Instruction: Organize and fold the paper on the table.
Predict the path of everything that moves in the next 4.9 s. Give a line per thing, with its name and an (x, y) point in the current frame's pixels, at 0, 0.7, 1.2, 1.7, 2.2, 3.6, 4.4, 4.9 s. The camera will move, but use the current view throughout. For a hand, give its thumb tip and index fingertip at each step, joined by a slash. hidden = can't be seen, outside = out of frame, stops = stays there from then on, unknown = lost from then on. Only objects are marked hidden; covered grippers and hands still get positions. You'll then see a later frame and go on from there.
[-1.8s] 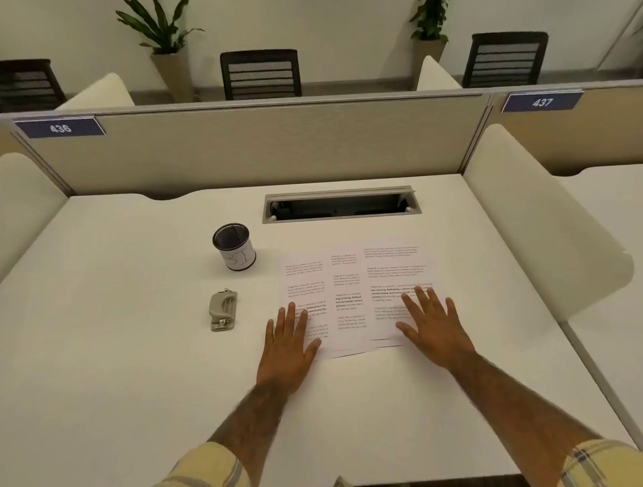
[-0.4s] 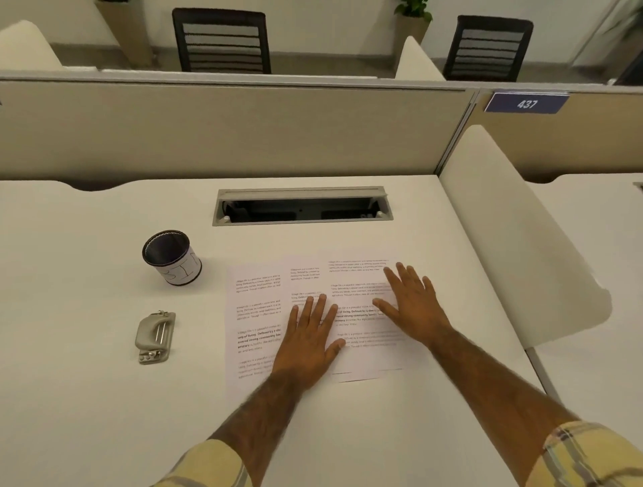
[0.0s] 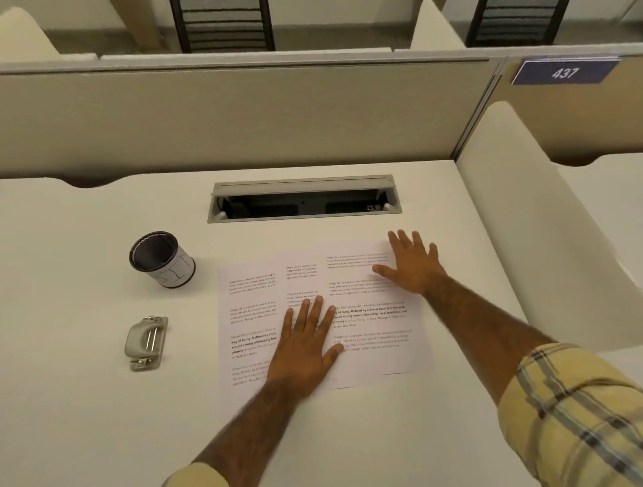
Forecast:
stack of printed paper sheets: (321, 319) (331, 314) (316, 316) (311, 319) (309, 321) (306, 340) (309, 248) (314, 275)
left hand: (339, 342)/(330, 304) (340, 343)/(330, 305) (291, 350)/(278, 312) (294, 352)/(279, 315) (292, 353)/(277, 315) (263, 314)/(267, 309) (260, 260)/(256, 246) (274, 270)/(272, 258)
right hand: (375, 267)/(393, 233) (400, 284)/(408, 273) (359, 298)/(363, 295) (339, 269)/(353, 240) (336, 272)/(345, 249) (344, 315)/(341, 309) (360, 242)/(359, 226) (360, 258)/(358, 240)

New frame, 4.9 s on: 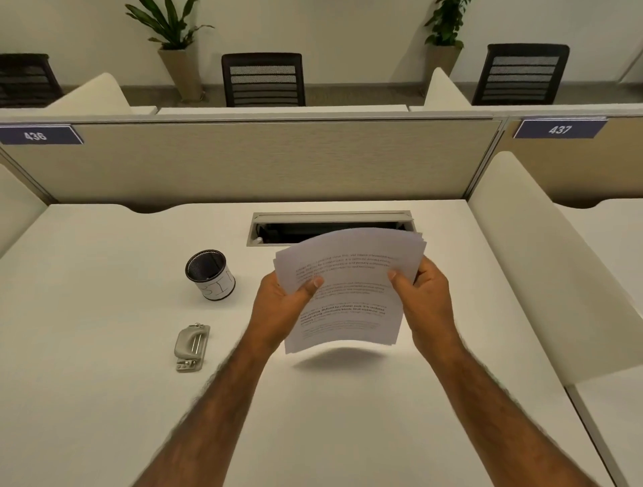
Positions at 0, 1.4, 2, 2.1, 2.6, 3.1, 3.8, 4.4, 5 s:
stack of printed paper sheets: (348, 287) (337, 323) (339, 319) (341, 320) (345, 303) (343, 286) (339, 296) (337, 315) (339, 309)
left hand: (319, 277)/(319, 267) (293, 327)/(292, 314) (288, 317)/(288, 310) (287, 314)/(290, 309) (305, 283)/(316, 257) (292, 274)/(298, 267) (307, 288)/(306, 278) (314, 293)/(314, 282) (306, 291)/(309, 284)
right hand: (390, 270)/(388, 256) (393, 325)/(397, 306) (400, 319)/(399, 307) (404, 319)/(401, 311) (375, 292)/(364, 286) (380, 288)/(373, 275) (385, 291)/(375, 279) (381, 298)/(378, 282) (382, 310)/(375, 302)

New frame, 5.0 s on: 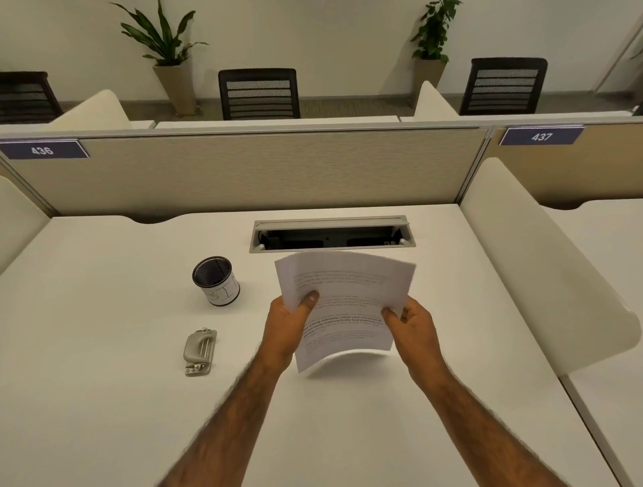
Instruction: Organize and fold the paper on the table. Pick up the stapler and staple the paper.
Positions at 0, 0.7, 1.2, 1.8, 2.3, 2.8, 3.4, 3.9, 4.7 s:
stack of printed paper sheets: (345, 306) (314, 335) (337, 345) (358, 345) (343, 352) (329, 352) (325, 348) stops
small gray metal hole punch (stapler): (200, 351) (200, 351) (204, 351) (274, 343) (279, 348) (277, 348) (277, 348) (277, 348) hidden
left hand: (313, 290)/(316, 284) (231, 302)/(239, 310) (199, 338)/(196, 341) (264, 335)/(266, 335) (265, 338)/(267, 334) (267, 341)/(270, 338) (268, 340)/(271, 338) (265, 323)/(261, 316) (278, 313)/(265, 298)
right hand: (385, 307)/(379, 299) (354, 316)/(351, 318) (377, 335)/(375, 334) (396, 332)/(393, 334) (380, 341)/(378, 343) (365, 339)/(362, 340) (361, 334)/(358, 337) (362, 323)/(360, 333) (358, 313)/(355, 334)

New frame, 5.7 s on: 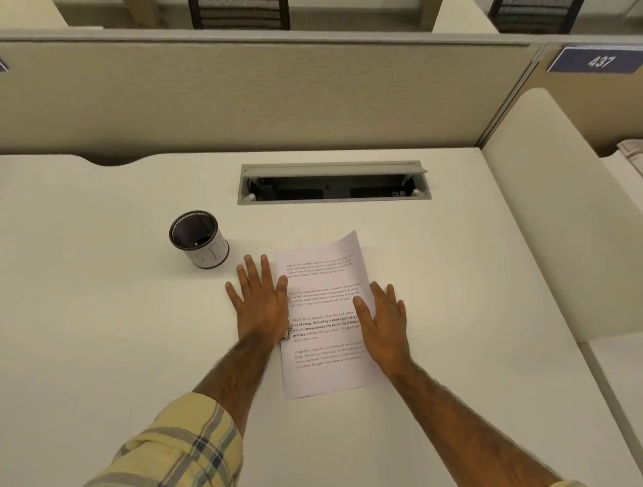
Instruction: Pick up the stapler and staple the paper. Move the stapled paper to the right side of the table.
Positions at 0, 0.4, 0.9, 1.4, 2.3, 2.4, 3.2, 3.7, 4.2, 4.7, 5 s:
stack of printed paper sheets: (328, 315) (330, 311) (333, 309) (357, 290) (422, 293) (434, 292) (442, 262) stops
small gray metal hole punch (stapler): (283, 319) (285, 314) (279, 312) (227, 313) stops
left hand: (278, 280)/(260, 257) (277, 274)/(258, 263) (270, 306)/(272, 306) (216, 306)/(219, 304) (367, 288)/(358, 272) (381, 286)/(374, 271) (409, 256)/(401, 243) (411, 261)/(399, 245) (425, 262)/(405, 240) (431, 271)/(407, 241) (431, 272)/(406, 241)
right hand: (361, 300)/(372, 284) (371, 298)/(371, 297) (378, 296)/(370, 297) (404, 289)/(399, 287) (475, 293)/(468, 290) (487, 290)/(481, 288) (487, 250)/(482, 241) (485, 248)/(483, 233) (487, 248)/(487, 238) (474, 250)/(479, 238) (469, 263)/(471, 240)

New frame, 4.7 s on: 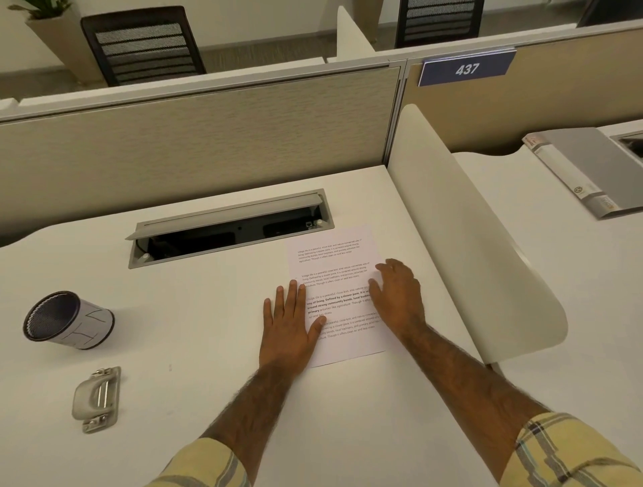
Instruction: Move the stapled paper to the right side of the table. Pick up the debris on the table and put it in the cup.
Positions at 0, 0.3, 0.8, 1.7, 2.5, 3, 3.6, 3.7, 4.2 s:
left hand: (320, 316)/(298, 284) (321, 316)/(298, 284) (296, 329)/(272, 296) (161, 447)/(140, 408) (162, 447)/(137, 408) stops
right hand: (369, 282)/(378, 266) (360, 299)/(370, 269) (365, 307)/(377, 281) (185, 402)/(188, 366) (169, 395)/(167, 363) (177, 362)/(170, 363) (174, 363)/(179, 363) (176, 363)/(179, 364) (172, 365)/(169, 362)

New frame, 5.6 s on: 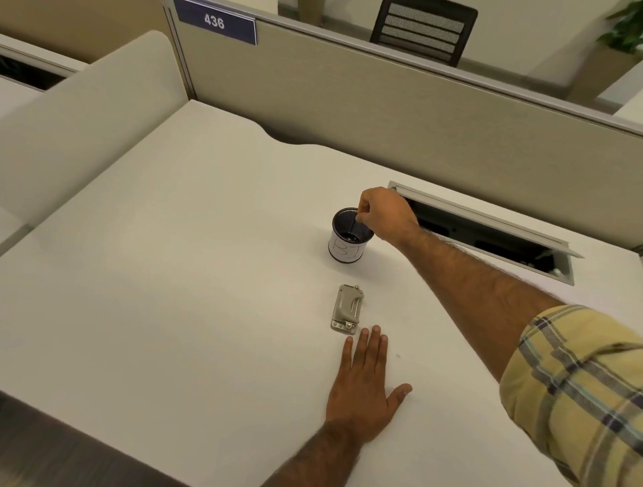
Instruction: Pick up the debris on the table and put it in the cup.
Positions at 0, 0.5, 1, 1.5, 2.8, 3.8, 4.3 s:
right hand: (364, 216)/(364, 215) (414, 248)/(399, 238) (420, 352)/(417, 321) (413, 351)/(414, 320) (416, 346)/(423, 319) (433, 300)/(424, 294) (369, 221)/(368, 222)

